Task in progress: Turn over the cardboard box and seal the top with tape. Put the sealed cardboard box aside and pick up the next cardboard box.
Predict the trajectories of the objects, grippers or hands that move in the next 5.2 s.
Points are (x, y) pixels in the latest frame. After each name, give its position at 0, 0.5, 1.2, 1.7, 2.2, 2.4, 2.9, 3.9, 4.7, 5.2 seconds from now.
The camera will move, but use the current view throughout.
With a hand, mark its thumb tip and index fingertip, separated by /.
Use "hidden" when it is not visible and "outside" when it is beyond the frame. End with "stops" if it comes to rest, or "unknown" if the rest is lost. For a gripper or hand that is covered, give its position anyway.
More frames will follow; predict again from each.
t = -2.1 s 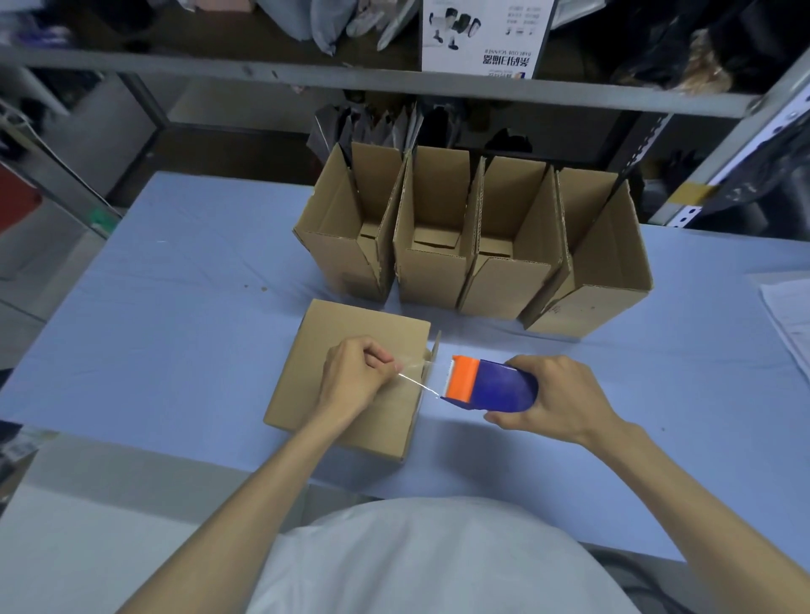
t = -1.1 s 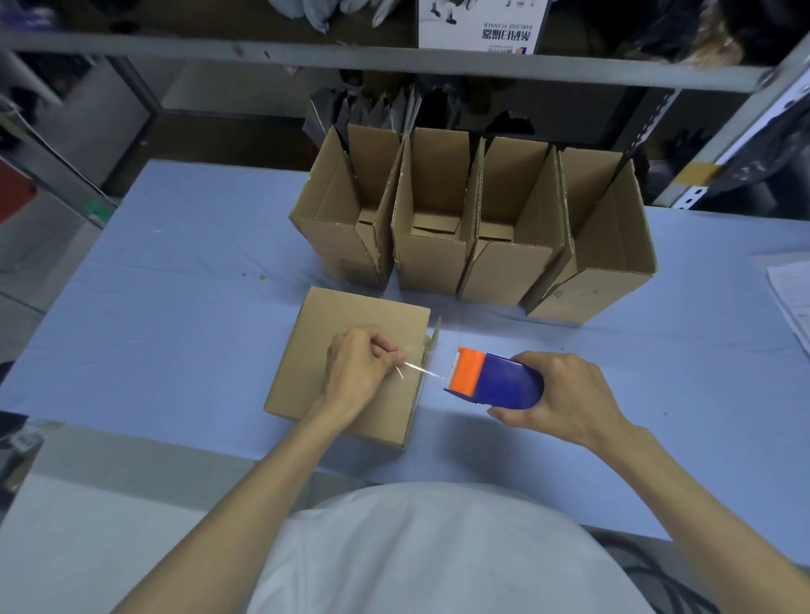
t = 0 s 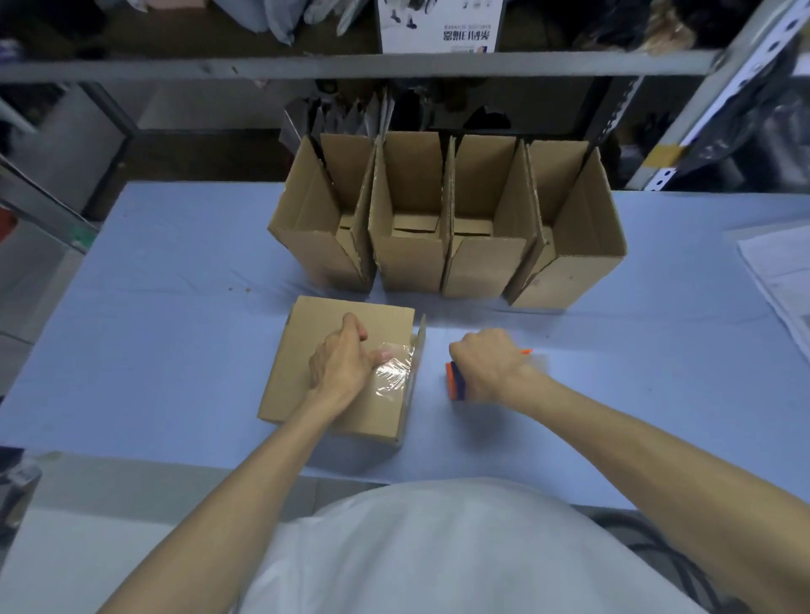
brown cardboard box: (342, 367) (337, 368) (368, 358) (374, 374) (372, 366) (372, 357) (373, 358) (353, 406) (387, 320) (756, 90)
orange and blue tape dispenser: (466, 379) (491, 337) (503, 357) stops
left hand: (390, 351)/(358, 341) (401, 364)/(417, 357) (305, 301)/(311, 296) (355, 373)/(327, 356) (346, 356)/(309, 342) (349, 335)/(318, 301) (341, 322)/(344, 334) (332, 332)/(326, 330) (340, 331)/(336, 317) (664, 132)/outside
right hand: (462, 384)/(472, 363) (496, 354)/(508, 314) (414, 331)/(436, 299) (373, 348)/(391, 304) (400, 313)/(398, 288) (371, 361)/(368, 340) (372, 335)/(370, 312) (341, 414)/(366, 315) (459, 316)/(444, 219) outside

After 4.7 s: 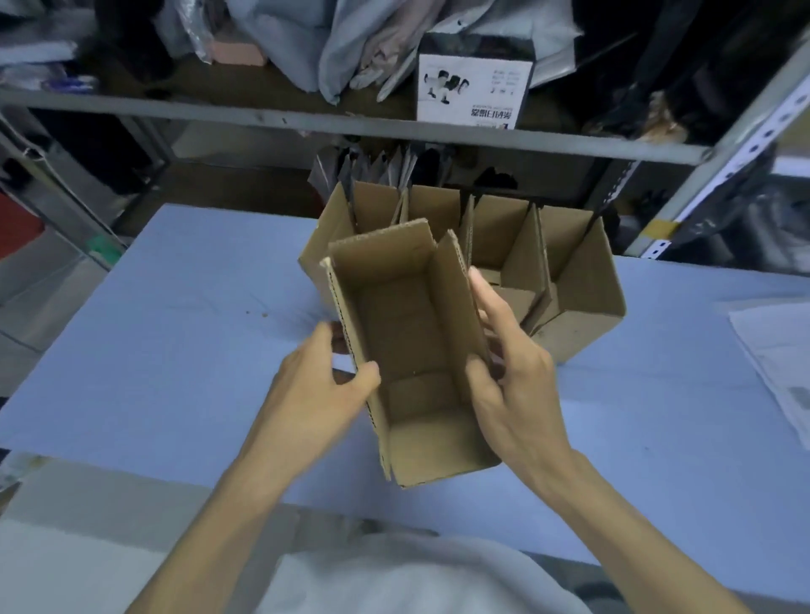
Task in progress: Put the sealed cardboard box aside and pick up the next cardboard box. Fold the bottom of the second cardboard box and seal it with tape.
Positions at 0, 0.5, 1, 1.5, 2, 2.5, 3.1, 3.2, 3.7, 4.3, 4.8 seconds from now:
brown cardboard box: (411, 352) (724, 193) (699, 265) (670, 289) stops
brown cardboard box: (576, 285) (576, 285) (576, 285) (576, 285) (576, 285) (604, 296) (622, 425) (513, 434) (362, 427) (350, 401) (337, 397)
orange and blue tape dispenser: (507, 400) (507, 400) (507, 400) (507, 400) (507, 400) (507, 400) (507, 400) (507, 400) (507, 400) (507, 400) (491, 390)
left hand: (372, 358)/(369, 345) (664, 216)/(693, 110) (687, 252)/(684, 195) (662, 276)/(659, 229) (657, 236)/(654, 220) (576, 291)/(590, 285) (658, 343)/(637, 350) (575, 343)/(550, 349) (413, 358)/(396, 360) (418, 405)/(392, 357) (402, 406)/(380, 352)
right hand: (479, 354)/(475, 268) (805, 239)/outside (768, 267)/(773, 205) (739, 288)/(734, 240) (734, 262)/(766, 221) (630, 315)/(617, 303) (685, 347)/(689, 307) (591, 366)/(603, 338) (403, 401)/(400, 398) (436, 397)/(428, 390) (481, 410)/(494, 392)

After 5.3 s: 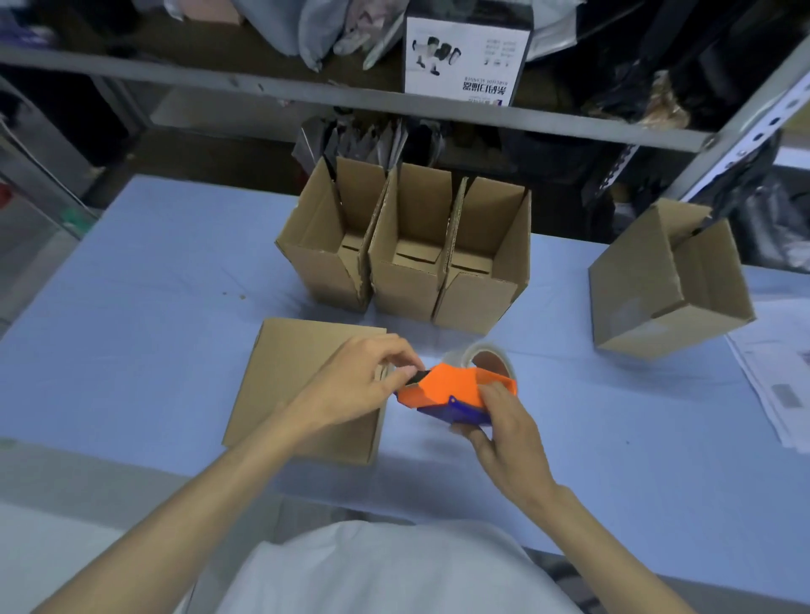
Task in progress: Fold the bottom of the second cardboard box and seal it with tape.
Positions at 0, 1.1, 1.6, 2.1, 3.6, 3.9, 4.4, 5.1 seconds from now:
orange and blue tape dispenser: (459, 390) (449, 418) (451, 409) (449, 408) (442, 399) (452, 385) (445, 397) (434, 405)
left hand: (411, 366)/(421, 371) (346, 389)/(344, 396) (355, 391)/(344, 369) (357, 393)/(340, 389) (375, 415)/(387, 409) (372, 384)/(389, 366) (398, 368)/(418, 374) (374, 384)/(385, 391)
right hand: (456, 423)/(468, 400) (441, 451)/(452, 408) (448, 441)/(462, 401) (445, 438)/(459, 397) (443, 415)/(465, 389) (445, 414)/(463, 377) (430, 443)/(440, 374) (426, 448)/(431, 384)

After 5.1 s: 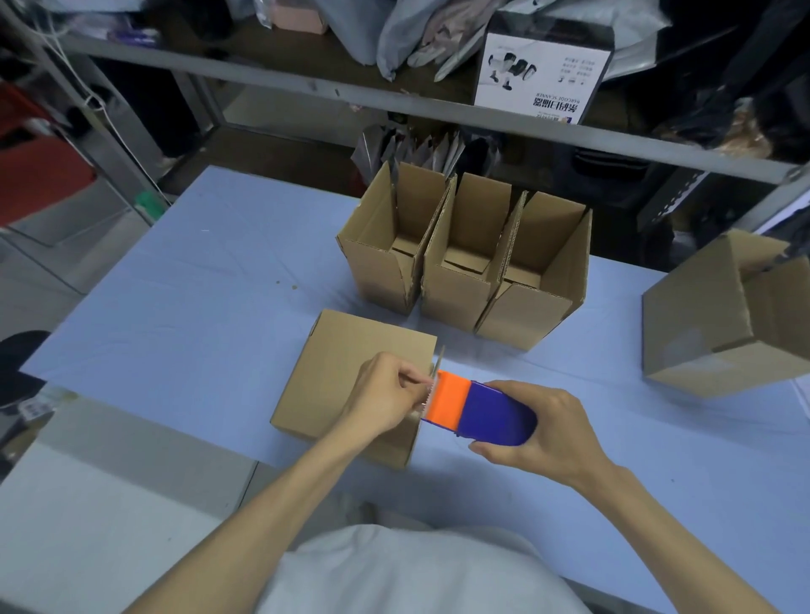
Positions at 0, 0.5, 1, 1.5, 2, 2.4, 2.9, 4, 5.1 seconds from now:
brown cardboard box: (357, 386) (357, 386) (357, 386) (358, 386) (359, 386) (359, 386) (369, 386) (369, 386) (423, 390)
orange and blue tape dispenser: (480, 410) (501, 403) (503, 398) (499, 398) (503, 396) (496, 395) (469, 395) (535, 378) (536, 399)
left hand: (420, 383)/(430, 391) (403, 368)/(406, 368) (405, 367)/(404, 351) (405, 374)/(394, 356) (407, 380)/(389, 354) (404, 379)/(386, 359) (418, 394)/(426, 383) (444, 373)/(458, 343) (411, 378)/(359, 346)
right hand: (471, 451)/(480, 390) (495, 437)/(507, 400) (499, 430)/(512, 394) (492, 429)/(507, 387) (498, 425)/(511, 386) (494, 422)/(508, 387) (468, 417)/(490, 386) (529, 397)/(542, 356) (438, 381)/(493, 323)

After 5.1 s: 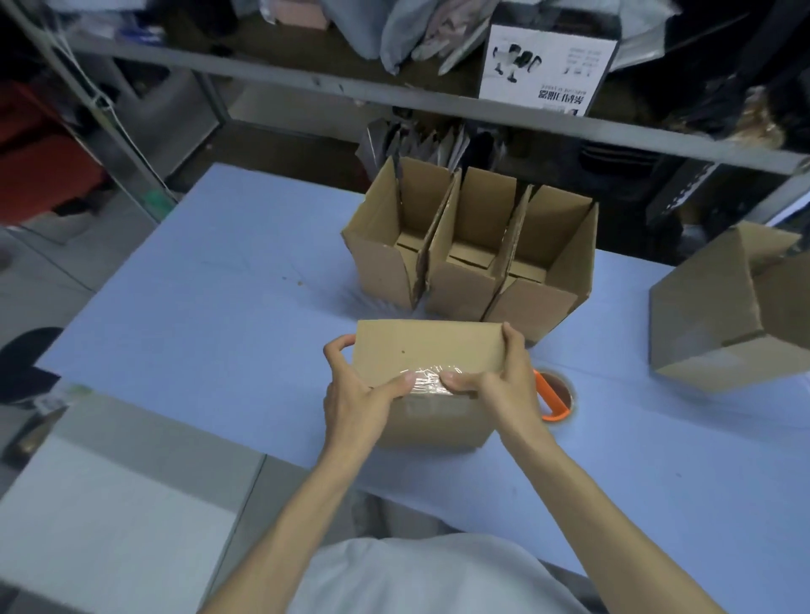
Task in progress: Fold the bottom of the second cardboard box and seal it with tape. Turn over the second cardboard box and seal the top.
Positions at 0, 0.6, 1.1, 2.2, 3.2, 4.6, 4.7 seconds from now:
brown cardboard box: (428, 384) (427, 381) (422, 369) (424, 356) (389, 377) (384, 419) (377, 416)
left hand: (416, 372)/(364, 341) (395, 337)/(363, 329) (417, 347)/(415, 343) (412, 340)/(420, 313) (346, 328)/(357, 340) (415, 343)/(419, 333) (424, 344)/(427, 338)
right hand: (443, 375)/(498, 318) (424, 377)/(435, 337) (428, 350)/(426, 338) (414, 325)/(442, 319) (407, 479)/(401, 358) (435, 396)/(433, 369) (436, 390)/(432, 371)

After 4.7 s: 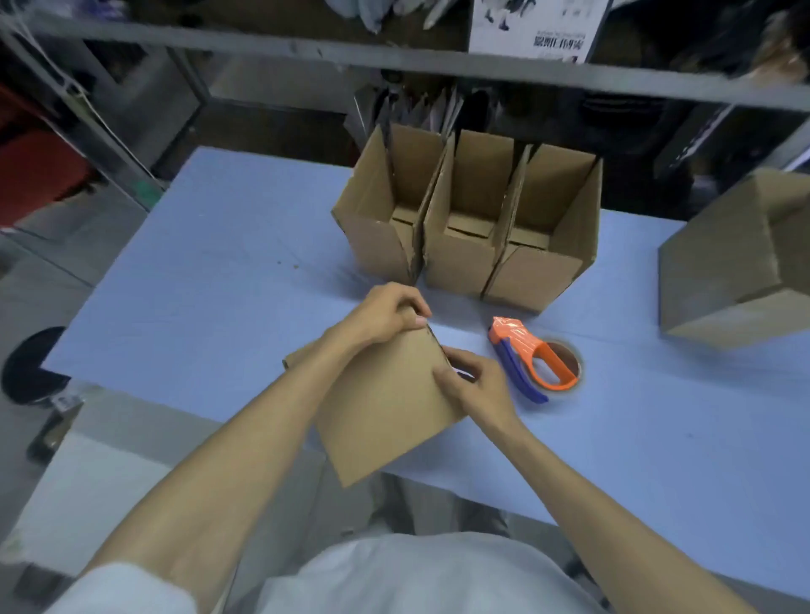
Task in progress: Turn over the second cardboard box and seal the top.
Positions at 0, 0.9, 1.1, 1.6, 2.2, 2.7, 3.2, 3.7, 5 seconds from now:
brown cardboard box: (380, 399) (378, 368) (371, 353) (368, 358) stops
orange and blue tape dispenser: (534, 360) (536, 347) (531, 346) (516, 346) (503, 346) (492, 349) (523, 379) (516, 381) (484, 374)
left hand: (424, 321)/(427, 315) (444, 405)/(410, 331) (431, 388)/(404, 318) (464, 329)/(477, 328) (458, 318)/(457, 332) (432, 335)/(440, 344) (405, 351)/(402, 362) (410, 356)/(400, 366) (406, 365)/(419, 355)
right hand: (438, 367)/(433, 348) (511, 373)/(542, 354) (526, 380)/(540, 356) (524, 381)/(535, 367) (481, 382)/(508, 336) (480, 389)/(501, 337) (521, 414)/(531, 374) (507, 405)/(523, 367) (482, 390)/(509, 364)

